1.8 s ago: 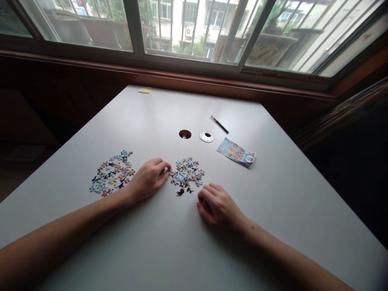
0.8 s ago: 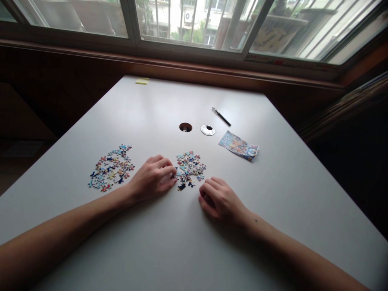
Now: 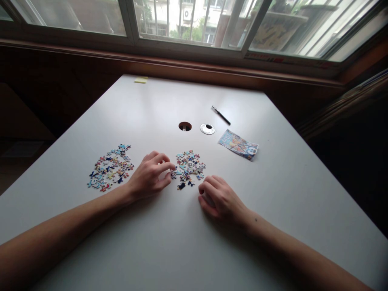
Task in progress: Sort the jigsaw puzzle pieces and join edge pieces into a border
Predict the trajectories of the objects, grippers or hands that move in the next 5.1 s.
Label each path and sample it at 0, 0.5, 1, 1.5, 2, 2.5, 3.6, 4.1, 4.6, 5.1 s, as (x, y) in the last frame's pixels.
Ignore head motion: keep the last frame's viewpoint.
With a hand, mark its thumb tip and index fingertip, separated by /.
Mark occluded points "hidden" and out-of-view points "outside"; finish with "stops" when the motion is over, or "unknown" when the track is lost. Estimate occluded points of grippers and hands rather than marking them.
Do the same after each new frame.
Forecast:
left hand: (169, 174)/(176, 170) (163, 166)/(168, 166) (168, 168)/(178, 163) (169, 167)/(174, 166) (174, 189)/(188, 185) (175, 186)/(189, 184) (176, 185)/(187, 177) (175, 190)/(180, 192) (176, 199)/(180, 205) (177, 196)/(178, 201)
right hand: (203, 197)/(203, 196) (200, 203)/(192, 188) (200, 204)/(192, 188) (199, 204)/(191, 188) (199, 204)/(193, 187) (199, 204)/(192, 185) (197, 216)/(182, 197) (197, 205)/(189, 184) (199, 208)/(190, 198) (198, 209)/(192, 206)

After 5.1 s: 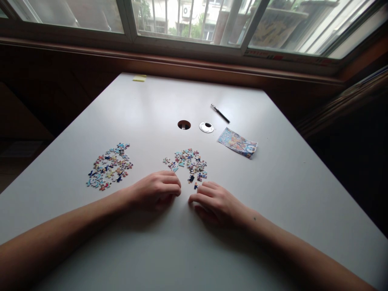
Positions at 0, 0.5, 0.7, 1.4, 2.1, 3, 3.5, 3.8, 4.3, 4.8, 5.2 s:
blue-gray patterned puzzle piece: hidden hidden hidden hidden (194, 155) (195, 155) (199, 159) (208, 154) (213, 154) stops
right hand: (198, 208)/(192, 204) (198, 207)/(192, 204) (197, 208)/(192, 204) (202, 170)/(199, 158) (192, 159)/(190, 156) (198, 156)/(191, 155) (200, 159)/(193, 157) (211, 152)/(205, 152) (210, 151)/(205, 150) (211, 150)/(211, 150) (186, 161)/(184, 156)

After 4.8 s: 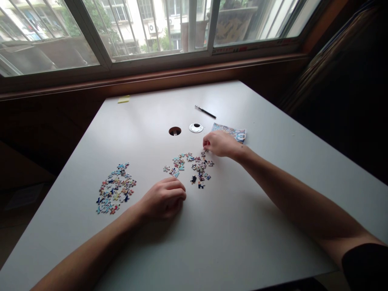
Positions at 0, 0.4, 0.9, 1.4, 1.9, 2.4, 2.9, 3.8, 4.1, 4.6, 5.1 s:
teal patterned puzzle piece: hidden hidden hidden hidden (182, 163) (183, 164) (187, 155) (195, 148) (196, 147) hidden hidden
right hand: (205, 147)/(205, 148) (185, 165)/(182, 160) (182, 170)/(175, 164) (182, 168)/(178, 163) (186, 167)/(178, 164) (185, 167)/(182, 169) (186, 154)/(185, 157) (197, 146)/(193, 149) (196, 145)/(194, 147) (188, 172)/(180, 165) (192, 166)/(185, 164)

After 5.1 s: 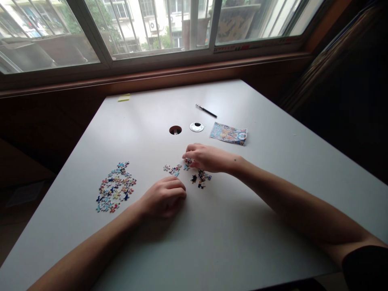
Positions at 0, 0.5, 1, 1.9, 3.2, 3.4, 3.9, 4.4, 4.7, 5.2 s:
right hand: (192, 165)/(185, 163) (193, 164)/(186, 164) (188, 165)/(182, 165) (189, 166)/(187, 168) (191, 166)/(184, 167) (190, 162)/(183, 162) (188, 163)/(185, 159) (190, 161)/(187, 157) (190, 157)/(187, 157) (195, 152)/(195, 150)

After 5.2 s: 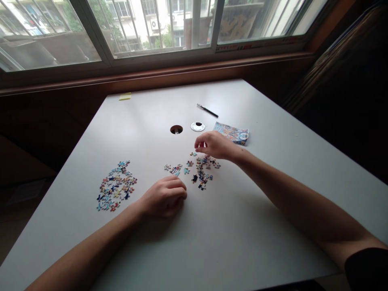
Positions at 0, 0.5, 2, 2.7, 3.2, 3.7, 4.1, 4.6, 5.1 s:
pale blue patterned puzzle piece: hidden (200, 160) (219, 152) hidden hidden (218, 154) stops
blue puzzle edge piece: hidden hidden hidden hidden hidden (177, 174) (179, 169) (183, 176) (187, 198)
left hand: (179, 201)/(184, 202) (179, 200)/(184, 203) (179, 200)/(182, 202) (163, 181)/(162, 180) (167, 172)/(172, 172) (172, 175)/(176, 174) (171, 178)/(174, 176) (169, 179)/(174, 181) (178, 200)/(185, 202)
right hand: (196, 152)/(195, 150) (202, 160)/(203, 160) (219, 151)/(216, 150) (202, 148)/(202, 148) (186, 160)/(184, 161) (179, 174)/(179, 173) (184, 172)/(179, 173) (187, 178)/(184, 178) (194, 200)/(189, 202)

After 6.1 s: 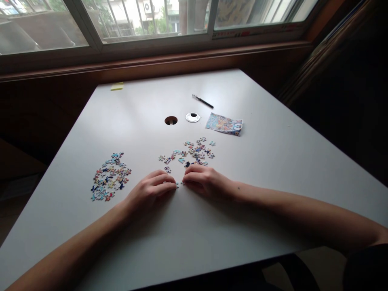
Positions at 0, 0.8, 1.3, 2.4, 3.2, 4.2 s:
right hand: (189, 183)/(184, 187) (189, 184)/(181, 188) (188, 183)/(184, 188) (191, 189)/(188, 189) (223, 135)/(219, 136) (208, 169)/(203, 171)

